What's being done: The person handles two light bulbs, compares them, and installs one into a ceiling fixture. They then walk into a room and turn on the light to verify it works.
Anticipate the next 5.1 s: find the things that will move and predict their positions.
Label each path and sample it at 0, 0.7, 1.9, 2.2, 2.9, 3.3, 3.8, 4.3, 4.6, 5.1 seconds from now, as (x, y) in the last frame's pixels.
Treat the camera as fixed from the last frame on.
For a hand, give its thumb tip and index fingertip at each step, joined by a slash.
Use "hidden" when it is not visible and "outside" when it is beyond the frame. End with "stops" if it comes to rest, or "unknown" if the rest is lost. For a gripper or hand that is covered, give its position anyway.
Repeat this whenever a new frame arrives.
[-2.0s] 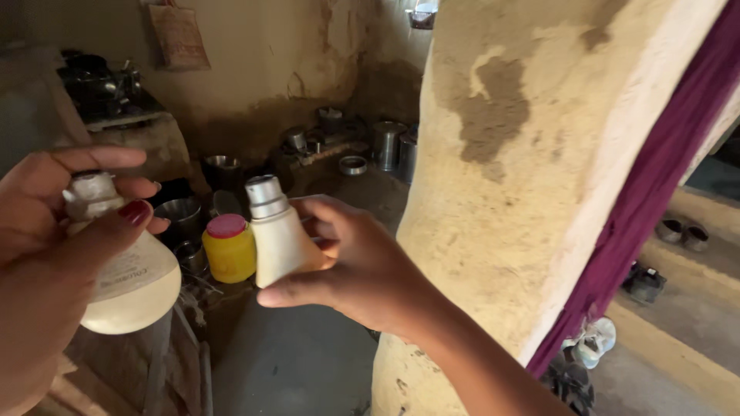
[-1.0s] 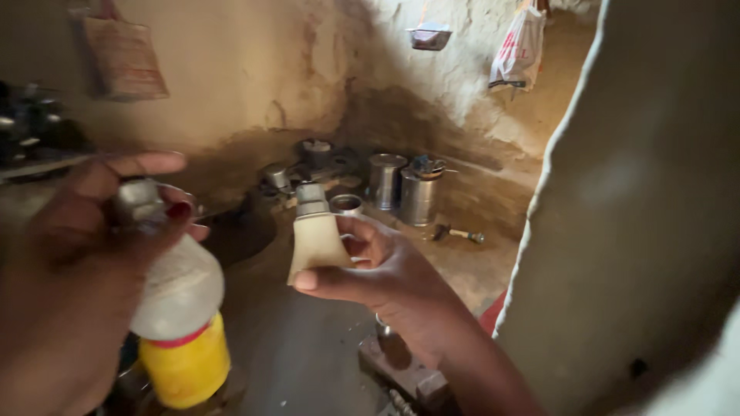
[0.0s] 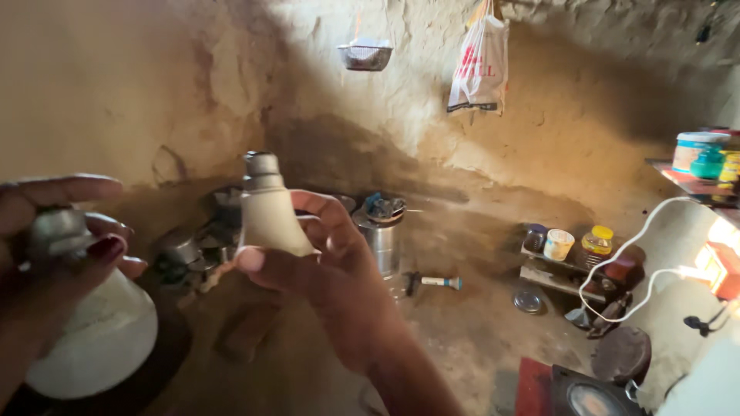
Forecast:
white bulb with round dome: (87, 314) (221, 161) (336, 138) (366, 124) (409, 115) (437, 110) (498, 83) (540, 62) (564, 49) (593, 41)
white cone-shaped bulb without dome: (271, 214) (284, 127) (372, 107) (388, 102) (425, 101) (460, 99) (527, 88) (569, 82) (591, 67) (633, 66)
left hand: (116, 237)/(100, 185) (225, 136)/(220, 116) (345, 127)/(347, 117) (373, 115)/(376, 104) (415, 109)/(421, 100) (443, 101)/(449, 93) (504, 72)/(507, 64) (545, 53)/(547, 44) (570, 38)/(573, 30) (600, 30)/(602, 21)
right hand: (253, 252)/(276, 198) (276, 144)/(292, 125) (364, 111)/(379, 109) (385, 104)/(395, 105) (418, 105)/(432, 101) (454, 105)/(464, 102) (522, 93)/(533, 89) (564, 88)/(575, 83) (586, 73)/(598, 68) (627, 72)/(641, 65)

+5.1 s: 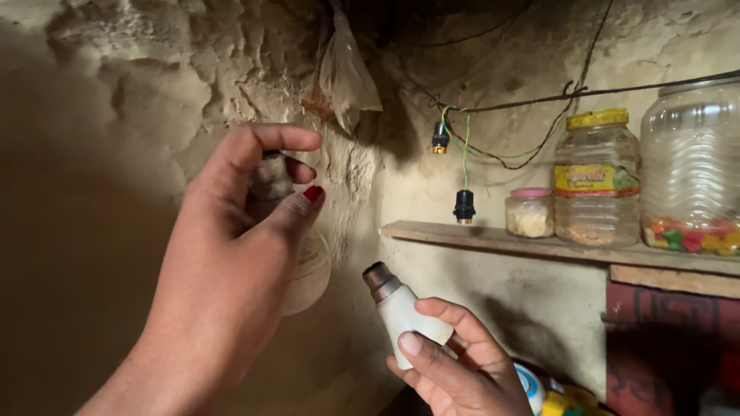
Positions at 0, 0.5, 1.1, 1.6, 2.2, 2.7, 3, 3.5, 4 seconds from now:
white bulb with round dome: (298, 254) (403, 228) (423, 230) (414, 228) (424, 226) (420, 222) (421, 222) stops
white cone-shaped bulb without dome: (404, 314) (477, 272) (491, 253) (501, 258) (502, 262) (507, 257) (500, 254) (503, 242) (502, 238)
left hand: (318, 198)/(319, 155) (411, 188)/(425, 162) (467, 191)/(442, 194) (458, 199)/(434, 208) (466, 199)/(438, 210) (462, 194)/(448, 202) (469, 187)/(453, 200) (471, 182)/(456, 197) (473, 183)/(459, 197)
right hand: (417, 346)/(421, 308) (483, 288)/(487, 269) (495, 265)/(500, 252) (503, 273)/(510, 256) (503, 275)/(512, 260) (503, 277)/(511, 258) (491, 280)/(505, 251) (486, 267)/(521, 237) (480, 265)/(518, 238)

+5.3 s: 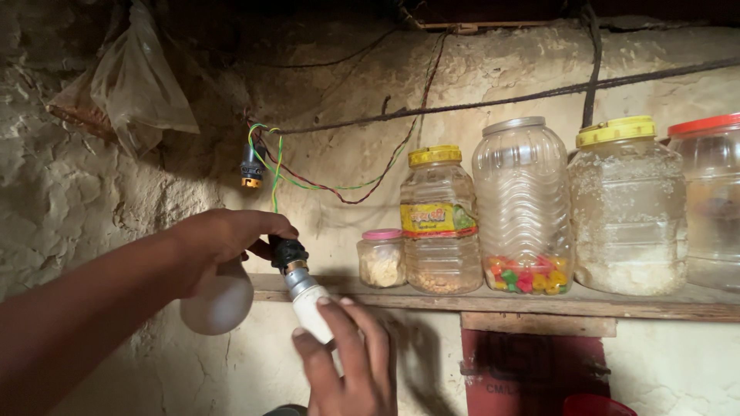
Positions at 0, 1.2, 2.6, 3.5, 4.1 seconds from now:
white bulb with round dome: (216, 291) (231, 285) (230, 274) (238, 289) (228, 293)
white cone-shaped bulb without dome: (311, 303) (305, 283) (304, 280) stops
black bulb socket on green wire: (288, 252) (287, 237) (281, 227) (274, 230) (271, 231)
left hand: (294, 231)/(275, 252) (295, 224)/(284, 243) (283, 205)/(264, 222) (277, 208)/(269, 236) (274, 210)/(257, 238)
right hand: (309, 358)/(301, 337) (296, 372)/(300, 319) (308, 318)/(312, 297) (313, 320)/(314, 288) (319, 310)/(322, 289)

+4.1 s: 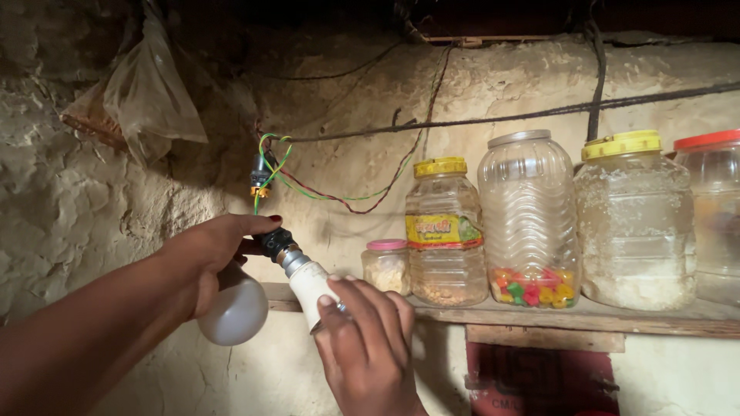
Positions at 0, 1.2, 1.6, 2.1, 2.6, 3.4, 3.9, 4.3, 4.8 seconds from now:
white bulb with round dome: (231, 303) (214, 300) (205, 303) (209, 302) (200, 295) (190, 302) (195, 320) (191, 324) (182, 324)
white cone-shaped bulb without dome: (311, 289) (298, 287) (296, 284) (298, 289) (286, 288) (280, 297) (262, 332) (246, 345) (245, 347)
black bulb socket on green wire: (276, 242) (265, 239) (260, 240) (267, 242) (260, 237) (246, 245) (250, 270) (251, 275) (250, 276)
left hand: (279, 220)/(261, 248) (269, 217)/(257, 241) (263, 220)/(255, 249) (269, 219)/(255, 245) (269, 219)/(254, 242) (245, 225)/(227, 249) (257, 246)/(232, 270) (262, 263)/(243, 285) (260, 265)/(238, 286)
right hand: (323, 323)/(327, 301) (296, 326)/(315, 296) (296, 331)/(324, 286) (305, 331)/(314, 293) (289, 332)/(306, 299) (263, 339)/(312, 300) (220, 404)/(284, 340) (245, 343)/(266, 336) (231, 348)/(249, 351)

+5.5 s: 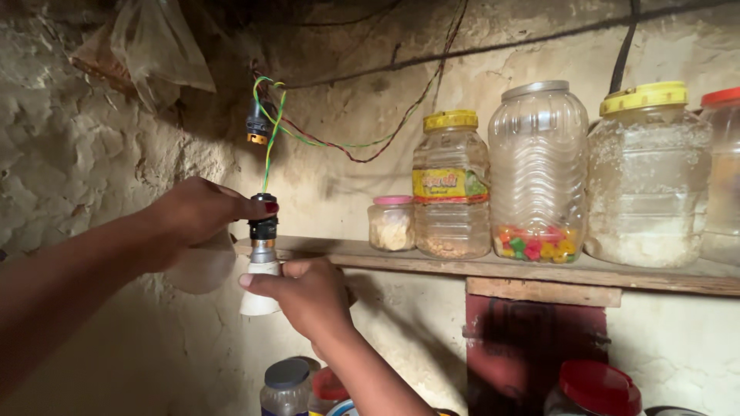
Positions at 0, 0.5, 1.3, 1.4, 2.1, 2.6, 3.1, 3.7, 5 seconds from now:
white bulb with round dome: (200, 260) (199, 258) (216, 260) (222, 260) (213, 265) (219, 264) (209, 276) (191, 300) (156, 369)
white cone-shaped bulb without dome: (261, 283) (254, 289) (270, 278) (273, 277) (274, 286) (271, 283) (280, 282) (280, 267) (277, 264)
black bulb socket on green wire: (262, 221) (261, 224) (270, 216) (274, 216) (274, 224) (275, 222) (287, 223) (286, 217) (281, 211)
left hand: (269, 210)/(247, 227) (271, 211)/(241, 229) (276, 202)/(260, 222) (279, 202)/(260, 225) (280, 211)/(265, 233) (284, 206)/(266, 232) (277, 212)/(226, 243) (253, 247)/(234, 244) (198, 316)/(204, 268)
right hand: (246, 280)/(261, 291) (240, 284)/(258, 300) (253, 277)/(283, 273) (254, 273)/(283, 270) (259, 285)/(278, 288) (259, 277)/(272, 294) (270, 275)/(280, 292) (281, 279)/(286, 289) (275, 279)/(286, 280)

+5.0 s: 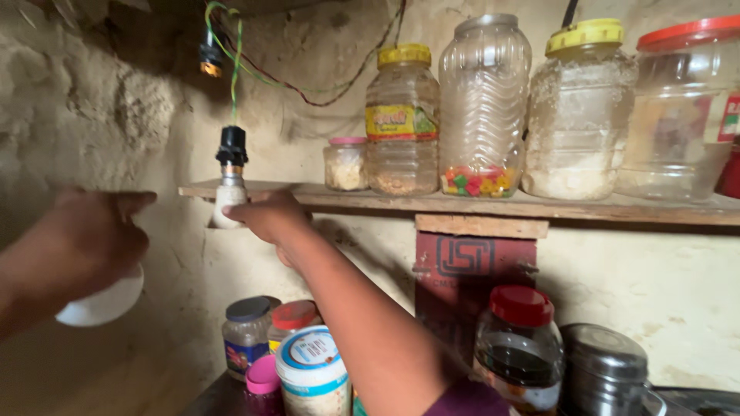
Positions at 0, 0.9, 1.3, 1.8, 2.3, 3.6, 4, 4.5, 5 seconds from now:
white bulb with round dome: (102, 291) (131, 260) (105, 266) outside outside hidden hidden hidden hidden
white cone-shaped bulb without dome: (230, 202) (249, 210) stops
black bulb socket on green wire: (232, 149) (249, 160) stops
left hand: (143, 242)/(148, 200) (129, 278)/(112, 160) (137, 266)/(76, 143) (20, 265)/outside outside unknown
right hand: (226, 214)/(238, 216) (254, 217)/(265, 216) (236, 204)/(244, 192) outside unknown

